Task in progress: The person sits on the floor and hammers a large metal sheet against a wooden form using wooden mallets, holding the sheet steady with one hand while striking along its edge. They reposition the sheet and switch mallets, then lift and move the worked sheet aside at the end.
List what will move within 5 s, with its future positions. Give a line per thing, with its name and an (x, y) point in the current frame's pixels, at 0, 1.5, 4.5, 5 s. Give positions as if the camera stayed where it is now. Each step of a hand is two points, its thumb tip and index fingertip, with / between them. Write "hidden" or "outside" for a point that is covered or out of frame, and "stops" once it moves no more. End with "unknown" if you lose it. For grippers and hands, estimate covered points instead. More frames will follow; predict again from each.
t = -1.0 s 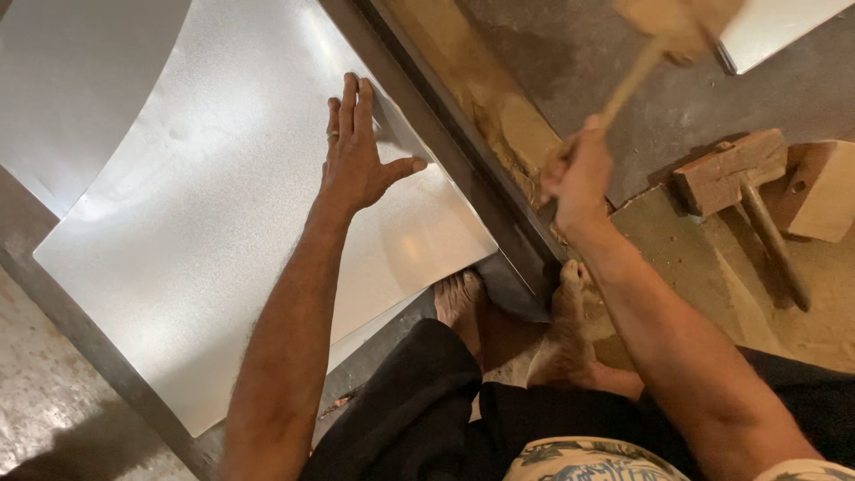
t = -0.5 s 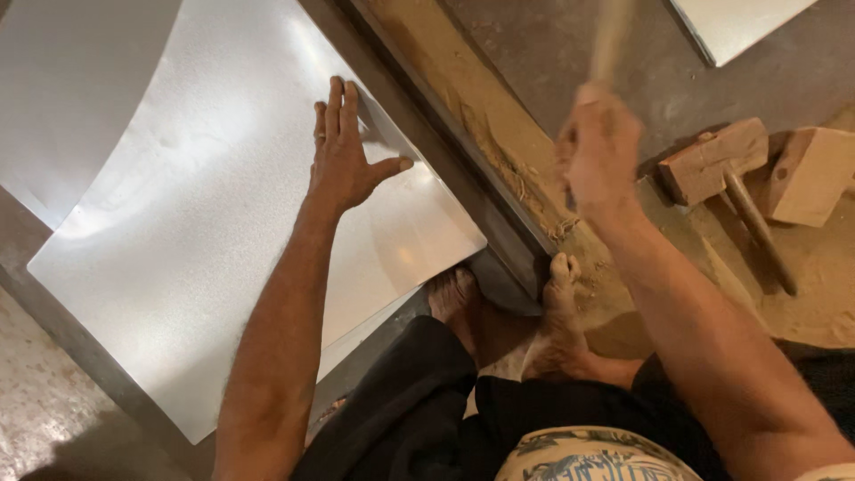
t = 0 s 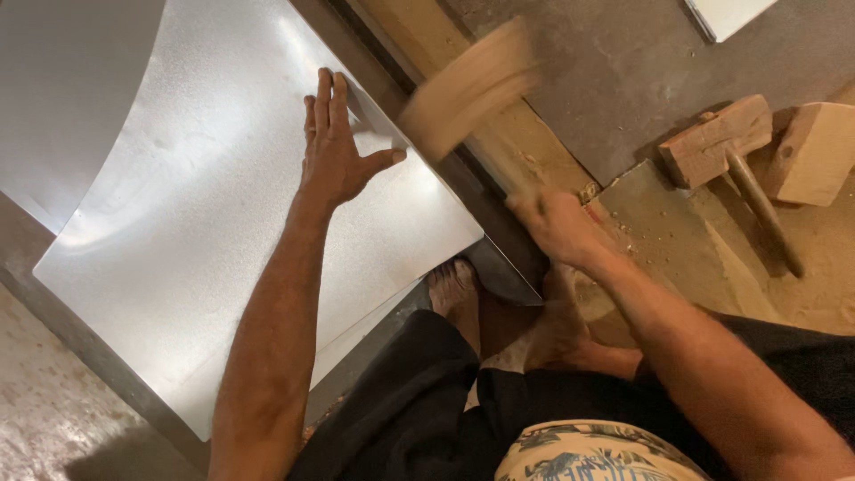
large silver metal sheet: (234, 200) (247, 187) (312, 184) (256, 131)
wooden mallet: (484, 120) (648, 90) hidden (539, 55)
left hand: (403, 160)/(335, 76) (395, 162)/(365, 86) (292, 259)/(319, 251) (238, 329)/(249, 329)
right hand: (552, 158)/(555, 174) (586, 175)/(581, 191) (378, 187)/(380, 183) (394, 188)/(395, 178)

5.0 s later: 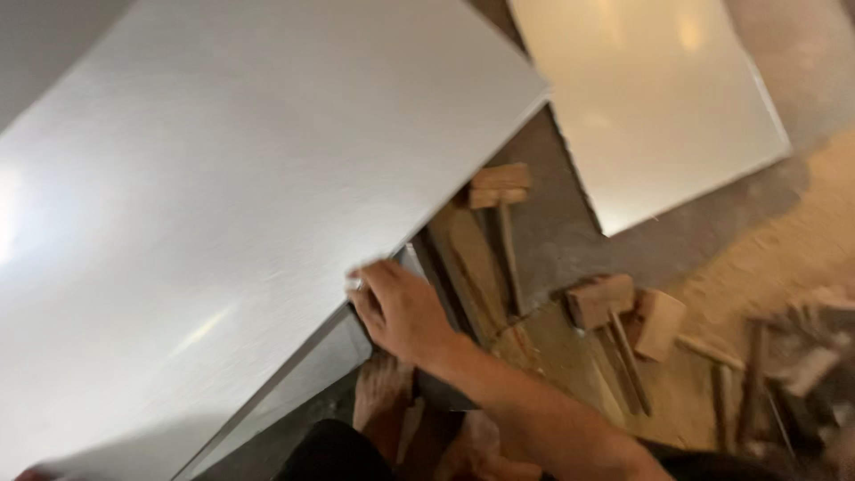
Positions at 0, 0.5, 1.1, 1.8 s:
large silver metal sheet: (227, 200) (242, 182) (222, 243) (247, 211)
right hand: (366, 301)/(369, 292) (478, 172)/(482, 154) (458, 277)/(469, 256) (482, 329)/(478, 315)

